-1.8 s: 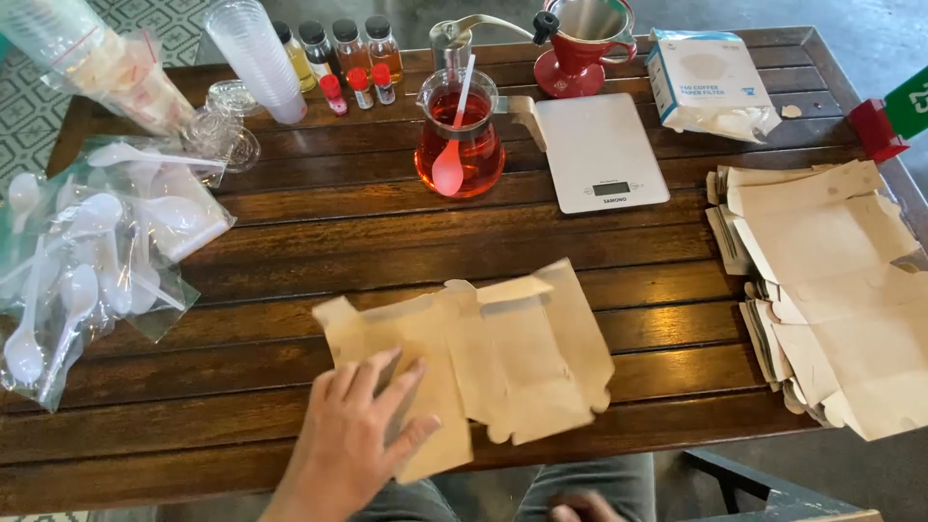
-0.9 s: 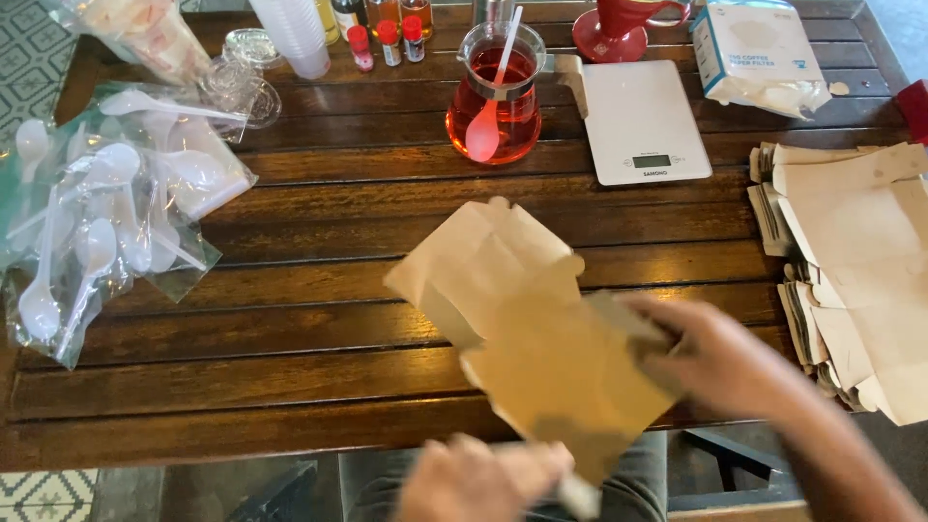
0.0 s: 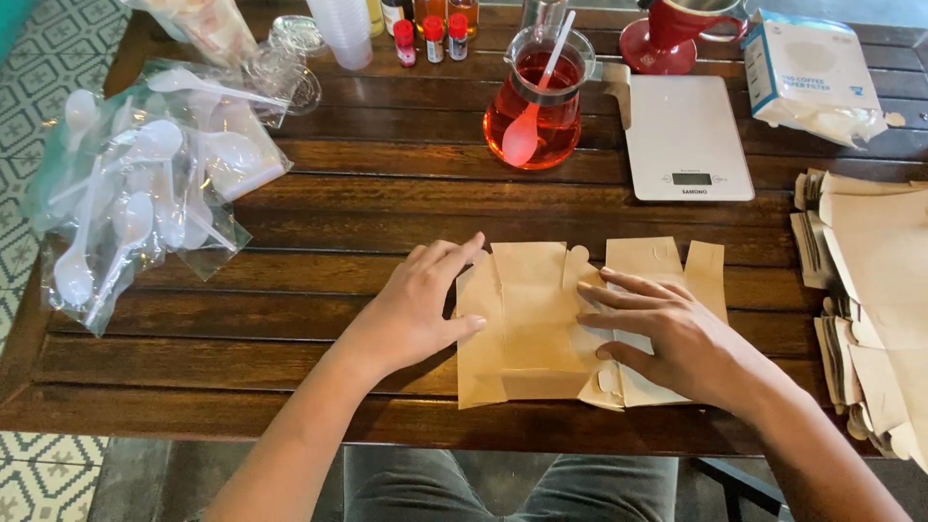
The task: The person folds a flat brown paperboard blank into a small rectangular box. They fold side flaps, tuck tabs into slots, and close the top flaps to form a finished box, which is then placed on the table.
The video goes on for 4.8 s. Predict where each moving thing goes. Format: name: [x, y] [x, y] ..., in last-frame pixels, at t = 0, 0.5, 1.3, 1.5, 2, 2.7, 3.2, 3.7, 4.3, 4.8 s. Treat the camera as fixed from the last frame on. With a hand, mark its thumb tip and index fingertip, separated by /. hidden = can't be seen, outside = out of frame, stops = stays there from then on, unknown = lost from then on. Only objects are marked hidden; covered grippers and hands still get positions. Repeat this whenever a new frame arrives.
left hand: [482, 325]/[481, 235] [485, 311]/[483, 237] [497, 352]/[485, 301] [501, 361]/[484, 305] [494, 353]/[478, 312] stops
right hand: [602, 352]/[576, 320] [601, 354]/[577, 323] [594, 349]/[582, 309] [530, 297]/[533, 283] [464, 278]/[493, 268] [475, 283]/[507, 278] [490, 285]/[514, 277] [477, 283]/[505, 279] [473, 279]/[496, 279] [477, 282]/[496, 278]

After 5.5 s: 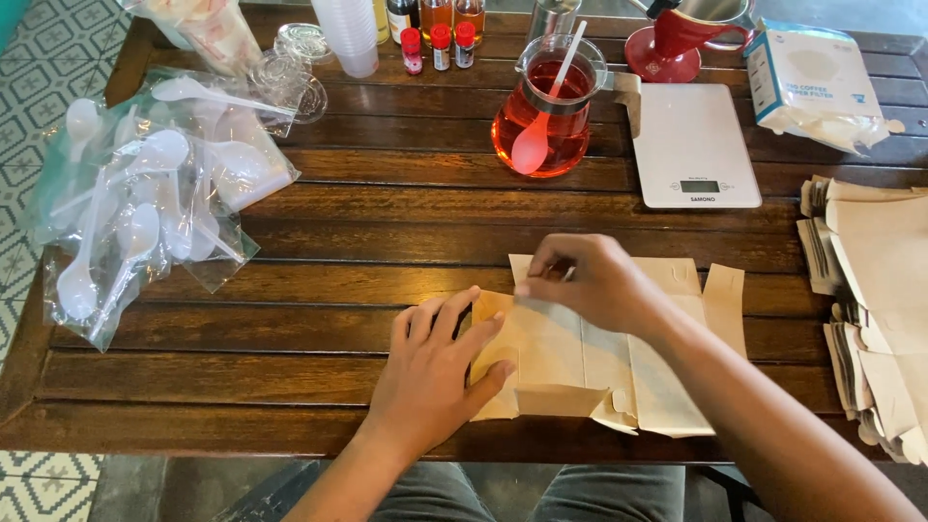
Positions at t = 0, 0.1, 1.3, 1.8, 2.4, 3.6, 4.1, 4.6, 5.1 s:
left hand: [509, 364]/[500, 324] [508, 365]/[498, 323] [517, 367]/[506, 350] [520, 366]/[531, 342] [521, 365]/[530, 337] [522, 367]/[530, 338] [522, 365]/[523, 345] [525, 369]/[542, 341] [526, 364]/[543, 333]
right hand: [516, 292]/[535, 288] [550, 284]/[562, 277] [553, 305]/[541, 295] [555, 326]/[549, 319] [570, 332]/[557, 310] [545, 333]/[529, 305] [569, 338]/[560, 303] [590, 361]/[556, 327] [587, 354]/[559, 321]

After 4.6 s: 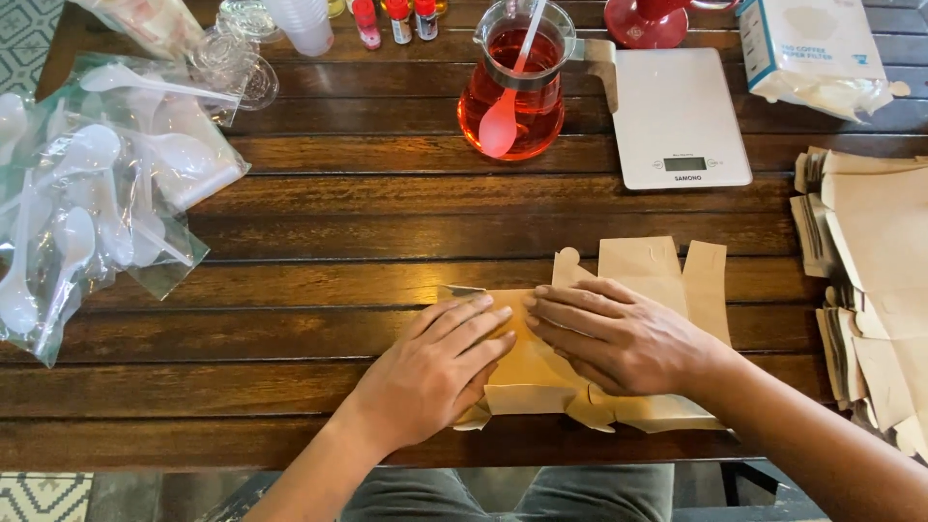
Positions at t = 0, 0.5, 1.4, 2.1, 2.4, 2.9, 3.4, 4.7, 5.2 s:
left hand: [496, 370]/[514, 339] [496, 364]/[514, 331] [493, 369]/[508, 342] [496, 368]/[509, 348] [491, 369]/[511, 347] [492, 373]/[509, 343] [495, 371]/[508, 347] [504, 392]/[508, 342] [468, 378]/[492, 371]
right hand: [565, 358]/[528, 323] [562, 351]/[531, 316] [544, 357]/[491, 316] [562, 339]/[512, 311] [567, 350]/[517, 318] [594, 338]/[542, 310] [600, 336]/[541, 305] [580, 340]/[550, 312] [576, 334]/[546, 236]

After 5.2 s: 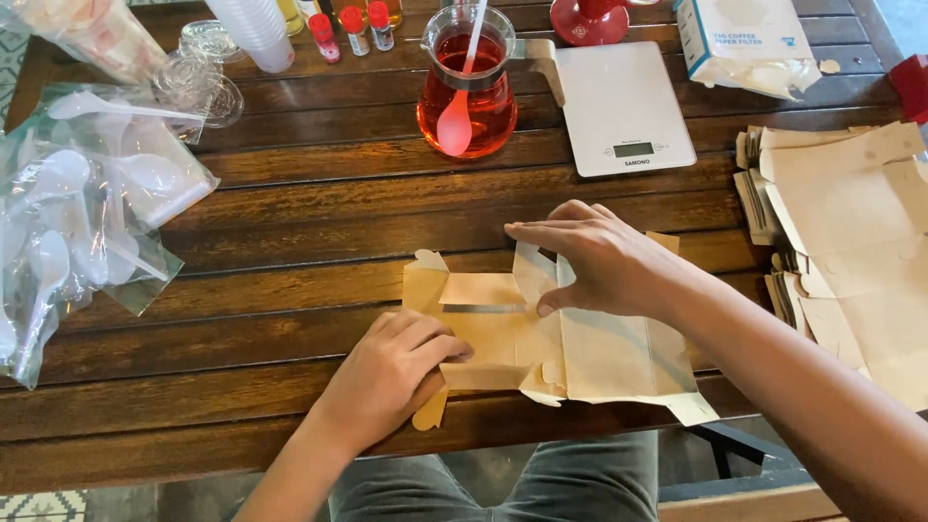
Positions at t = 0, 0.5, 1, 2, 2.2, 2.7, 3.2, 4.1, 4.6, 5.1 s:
left hand: [441, 365]/[463, 355] [434, 368]/[481, 345] [435, 366]/[480, 325] [441, 364]/[483, 340] [455, 360]/[484, 339] [448, 365]/[483, 341] [443, 367]/[483, 345] [457, 363]/[484, 344] [449, 365]/[482, 345] [459, 359]/[484, 341]
right hand: [543, 316]/[507, 226] [540, 312]/[534, 295] [542, 307]/[521, 278] [538, 303]/[518, 278] [572, 293]/[549, 270] [546, 298]/[520, 277] [540, 303]/[518, 283] [537, 304]/[518, 272] [546, 296]/[525, 272] [550, 300]/[531, 272]

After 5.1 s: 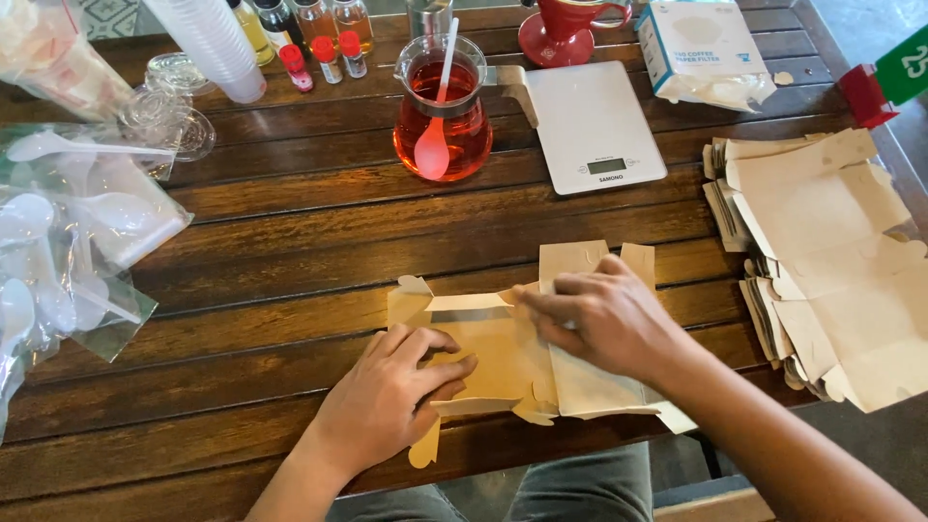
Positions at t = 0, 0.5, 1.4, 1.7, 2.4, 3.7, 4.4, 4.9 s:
right hand: [534, 318]/[514, 291] [578, 307]/[554, 243] [582, 335]/[562, 301] [565, 325]/[552, 285] [550, 316]/[541, 284] [580, 316]/[565, 283] [611, 317]/[608, 287] [602, 316]/[599, 290]

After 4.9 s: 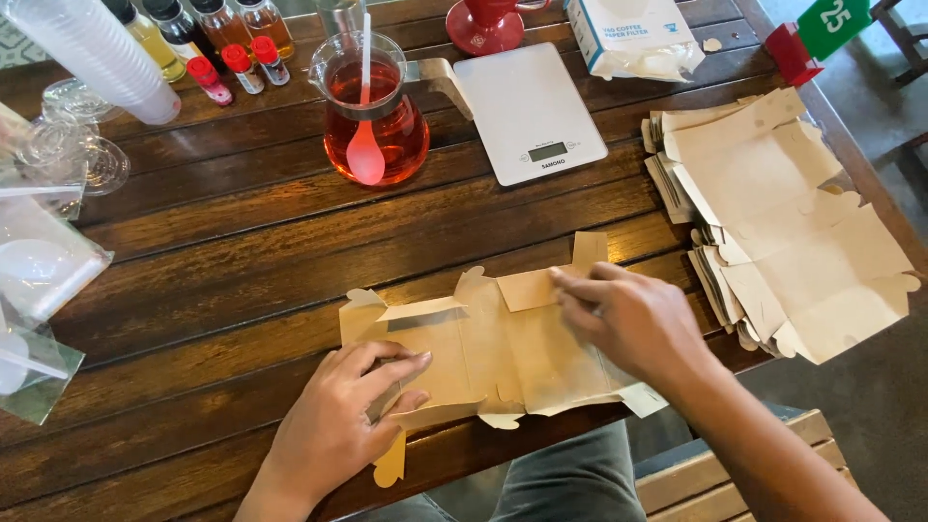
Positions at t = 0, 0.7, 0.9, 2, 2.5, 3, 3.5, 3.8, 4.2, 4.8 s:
right hand: [559, 304]/[554, 278] [564, 307]/[570, 271] [564, 309]/[567, 263] [596, 309]/[584, 266] [598, 302]/[583, 263] [584, 305]/[577, 266] [618, 285]/[617, 264] [608, 276]/[590, 252] [603, 286]/[588, 263] [620, 282]/[598, 259]

